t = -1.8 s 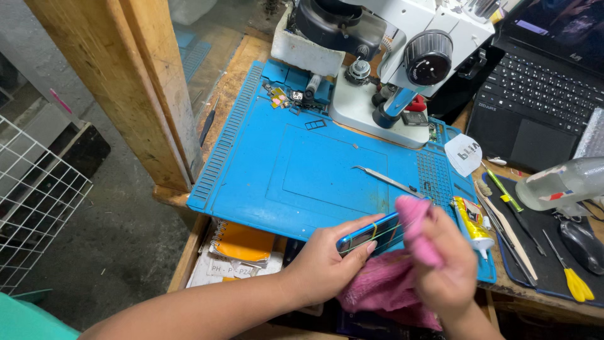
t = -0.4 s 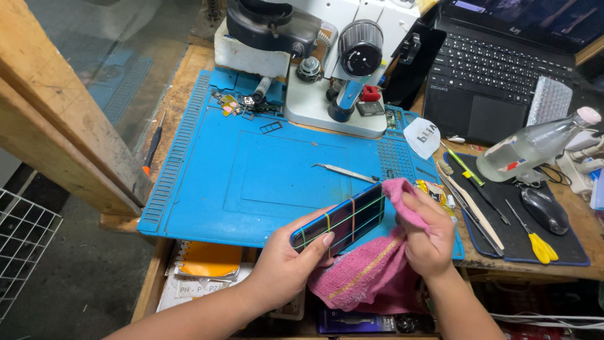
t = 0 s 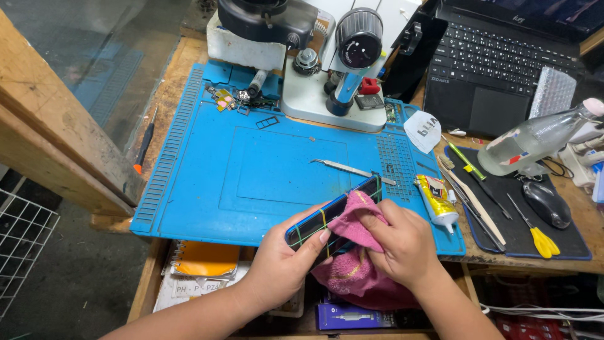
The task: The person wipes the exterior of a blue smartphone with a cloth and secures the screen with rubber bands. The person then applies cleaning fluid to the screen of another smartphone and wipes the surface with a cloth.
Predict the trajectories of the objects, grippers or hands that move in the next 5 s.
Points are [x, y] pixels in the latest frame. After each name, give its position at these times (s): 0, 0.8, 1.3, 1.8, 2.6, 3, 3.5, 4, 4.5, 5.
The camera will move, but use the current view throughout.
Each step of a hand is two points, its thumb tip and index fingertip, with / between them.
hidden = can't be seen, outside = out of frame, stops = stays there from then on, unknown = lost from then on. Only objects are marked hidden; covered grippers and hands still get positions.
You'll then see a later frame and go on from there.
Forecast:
blue smartphone with rubber bands: [335, 219] [351, 217] [356, 225] [347, 250] [330, 251] [338, 248] [328, 215] [342, 224] [333, 200] [328, 201]
pink cloth: [359, 260] [392, 241] [392, 242] [396, 237] [356, 244] [395, 248] [371, 252] [380, 260] [436, 258] [352, 249]
left hand: [328, 234]/[337, 210] [311, 263]/[344, 218] [325, 264]/[347, 210] [343, 261]/[362, 239] [328, 249]/[338, 230] [323, 236]/[346, 219] [312, 233]/[318, 192] [318, 236]/[323, 213] [305, 211]/[305, 186] [309, 215]/[306, 184]
right hand: [366, 243]/[358, 211] [434, 192]/[401, 191] [399, 202]/[394, 178] [391, 215]/[387, 188] [360, 250]/[346, 215] [397, 221]/[397, 189] [349, 264]/[374, 208] [395, 224]/[400, 195] [545, 245]/[527, 236] [363, 236]/[355, 201]

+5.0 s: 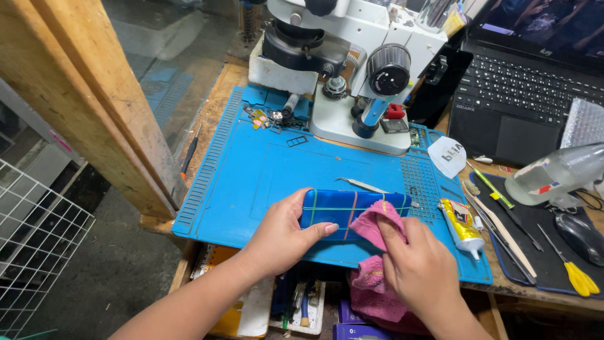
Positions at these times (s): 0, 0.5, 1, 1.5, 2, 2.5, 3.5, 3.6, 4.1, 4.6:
blue smartphone with rubber bands: [355, 215] [354, 214] [358, 215] [356, 213] [365, 235] [370, 239] [362, 226] [364, 216] [359, 293] [348, 275]
pink cloth: [376, 264] [373, 263] [376, 263] [363, 255] [401, 275] [366, 275] [416, 271] [413, 267] [370, 274] [391, 305]
left hand: [337, 227]/[334, 198] [339, 228]/[337, 202] [340, 230]/[338, 209] [340, 228]/[339, 205] [347, 251]/[340, 238] [350, 254]/[360, 232] [343, 239]/[345, 223] [340, 233]/[342, 216] [361, 317]/[378, 265] [358, 292]/[381, 251]
right hand: [387, 253]/[380, 218] [381, 249]/[380, 207] [381, 244]/[379, 203] [373, 249]/[367, 208] [434, 237]/[416, 237] [382, 274]/[377, 239] [446, 221]/[447, 221] [439, 236]/[432, 220] [374, 304]/[368, 274] [409, 336]/[407, 301]

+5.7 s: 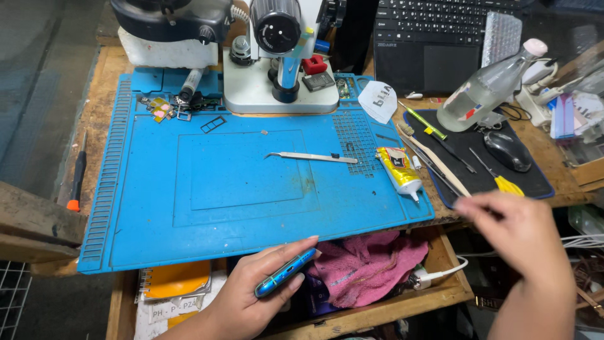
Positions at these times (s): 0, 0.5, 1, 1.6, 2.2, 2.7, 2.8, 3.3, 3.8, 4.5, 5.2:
blue smartphone with rubber bands: [285, 273] [290, 276] [292, 278] [293, 279] [295, 278] [300, 278] [299, 279] [303, 287] [309, 298] [313, 303] [309, 304]
curved silver tweezers: [314, 157] [314, 157] [307, 155] [433, 148] [391, 216] [373, 246] [364, 257] [376, 260] [393, 271] [396, 277] [369, 273]
left hand: [298, 282]/[313, 239] [305, 283]/[317, 244] [308, 285]/[319, 248] [310, 285]/[321, 249] [311, 287]/[321, 249] [313, 287]/[325, 247] [314, 286]/[324, 246] [318, 290]/[328, 252] [327, 318]/[331, 263] [324, 316]/[333, 269] [322, 315]/[332, 268]
right hand: [465, 209]/[467, 200] [396, 228]/[389, 211] [309, 164]/[300, 145] [438, 153]/[444, 124] [374, 214]/[380, 203] [358, 254]/[360, 247] [359, 267]/[356, 259] [355, 288]/[352, 280] [382, 299]/[367, 295] [381, 308]/[360, 301] [364, 314]/[343, 295]

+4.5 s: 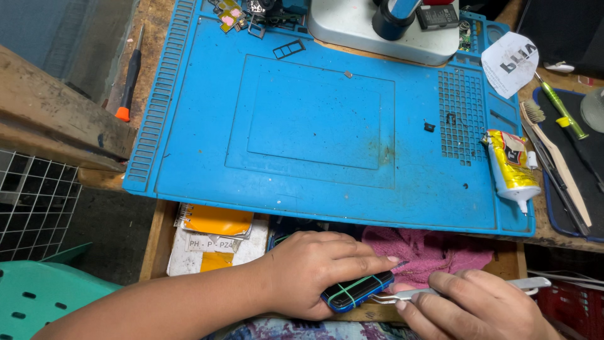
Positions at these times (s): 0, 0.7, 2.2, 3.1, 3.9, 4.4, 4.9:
curved silver tweezers: [462, 291] [439, 283] [459, 287] [434, 281] [458, 287] [470, 295] [491, 313]
left hand: [366, 307]/[393, 263] [365, 307]/[393, 263] [364, 299]/[398, 265] [370, 302]/[402, 272] [369, 285]/[399, 247] [358, 290]/[398, 252] [360, 297]/[402, 261]
right hand: [429, 314]/[408, 302] [415, 323]/[398, 298] [433, 331]/[414, 305] [404, 312]/[407, 292] [430, 318]/[417, 290] [435, 323]/[418, 298] [441, 339]/[420, 304]

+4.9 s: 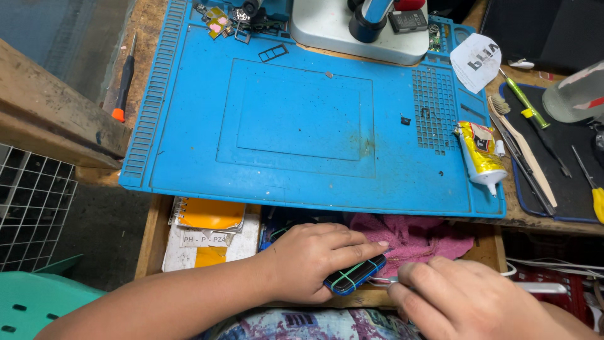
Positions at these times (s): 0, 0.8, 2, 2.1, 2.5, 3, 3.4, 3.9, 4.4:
blue smartphone with rubber bands: [355, 274] [351, 273] [350, 275] [348, 275] [346, 275] [343, 274] [341, 273] [339, 271] [336, 265]
curved silver tweezers: [464, 284] [424, 263] [433, 258] [425, 257] [412, 258] [413, 262] [426, 194] [425, 202] [446, 239]
left hand: [348, 283]/[385, 245] [351, 287]/[381, 245] [333, 283]/[382, 250] [353, 296]/[381, 252] [349, 280]/[380, 250] [351, 278]/[380, 247] [356, 282]/[381, 248] [354, 284]/[379, 251] [349, 276]/[375, 239]
right hand: [423, 317]/[402, 284] [406, 288]/[402, 273] [410, 299]/[394, 276] [409, 298]/[391, 273] [386, 289]/[386, 273] [388, 276]/[392, 273] [395, 206]/[393, 196] [396, 209]/[397, 197] [419, 241]/[411, 230]

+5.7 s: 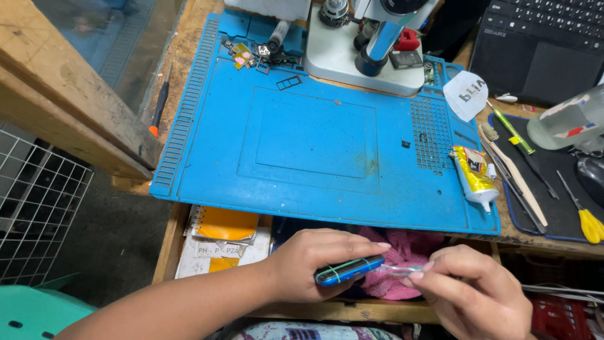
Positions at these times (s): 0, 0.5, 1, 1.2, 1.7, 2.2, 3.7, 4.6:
curved silver tweezers: [434, 272] [437, 277] [448, 280] [439, 277] [421, 277] [419, 281] [445, 287] [425, 259]
left hand: [356, 277]/[386, 248] [359, 280]/[387, 251] [362, 283]/[388, 254] [364, 289]/[387, 254] [368, 293]/[389, 257] [367, 296]/[388, 258] [361, 275]/[385, 247] [352, 267]/[378, 240]
right hand: [416, 278]/[419, 273] [411, 305]/[398, 285] [411, 310]/[390, 287] [407, 309]/[391, 286] [394, 304]/[389, 284] [395, 302]/[386, 288] [404, 299]/[385, 290] [399, 267]/[402, 263]

